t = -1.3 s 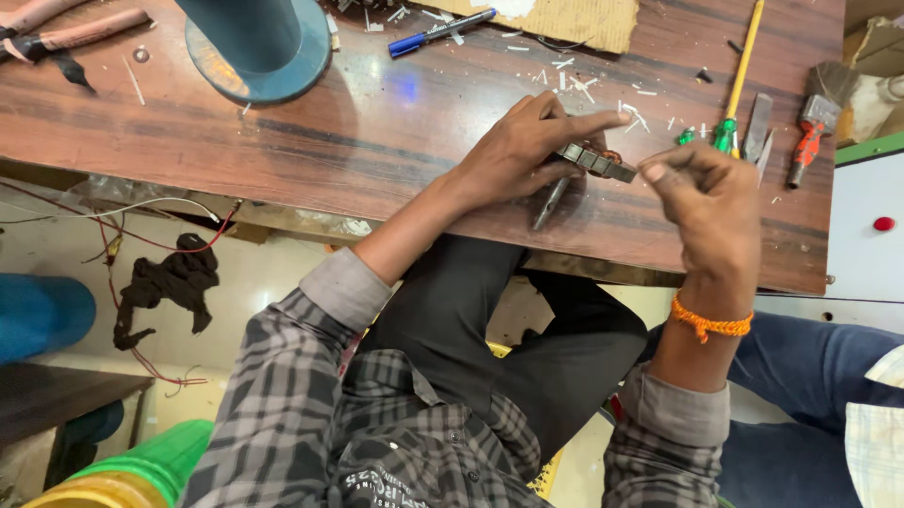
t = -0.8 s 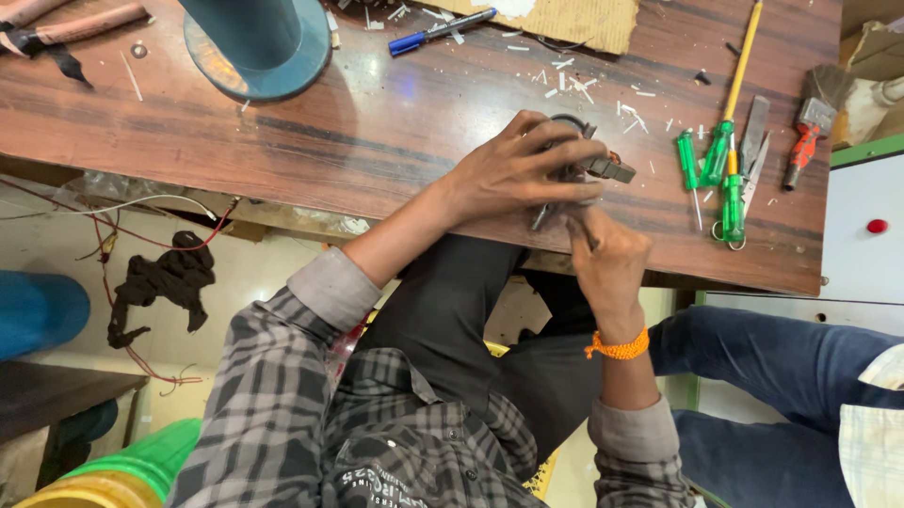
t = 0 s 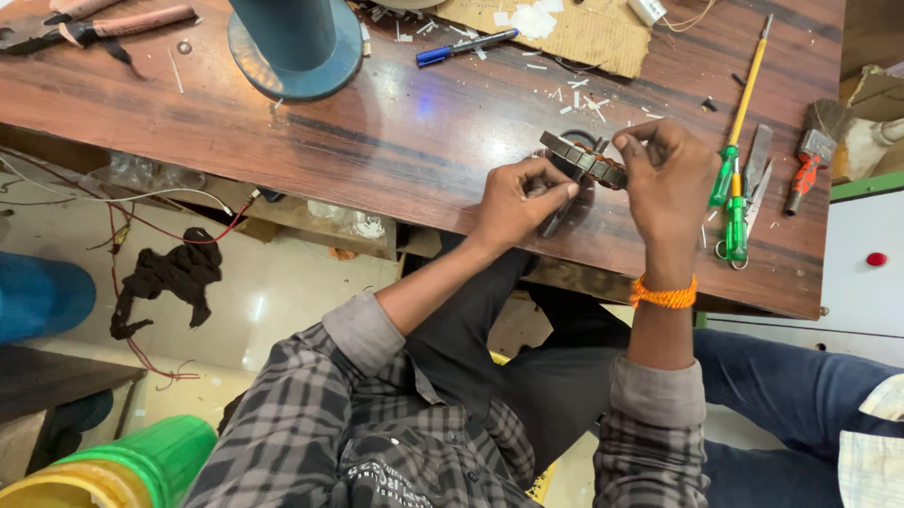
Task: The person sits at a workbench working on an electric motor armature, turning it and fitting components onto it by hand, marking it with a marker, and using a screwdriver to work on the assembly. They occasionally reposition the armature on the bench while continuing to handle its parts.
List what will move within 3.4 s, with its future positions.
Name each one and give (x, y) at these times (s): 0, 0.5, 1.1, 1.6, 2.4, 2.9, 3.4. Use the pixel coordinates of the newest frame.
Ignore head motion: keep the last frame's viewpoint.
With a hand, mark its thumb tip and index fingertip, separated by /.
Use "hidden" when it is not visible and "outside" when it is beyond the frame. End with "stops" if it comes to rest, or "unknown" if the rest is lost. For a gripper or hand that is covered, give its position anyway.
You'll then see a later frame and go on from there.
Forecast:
motor armature with copper windings: (583, 159) (606, 174) (604, 176) (602, 178) (619, 179) stops
small green-handled screwdriver: (706, 170) (706, 170) (706, 170) (706, 170) (697, 232) (670, 202) (661, 188)
left hand: (569, 190)/(565, 190) (585, 204)/(612, 158) (584, 189)/(626, 138) (563, 194)/(624, 139) (588, 187)/(616, 164) (584, 193)/(614, 168) (590, 204)/(616, 168)
right hand: (624, 138)/(629, 137) (676, 159)/(674, 157) (594, 222)/(592, 212) (658, 246)/(653, 227) (689, 285)/(715, 283) (658, 239)/(676, 240) (642, 226)/(667, 214)

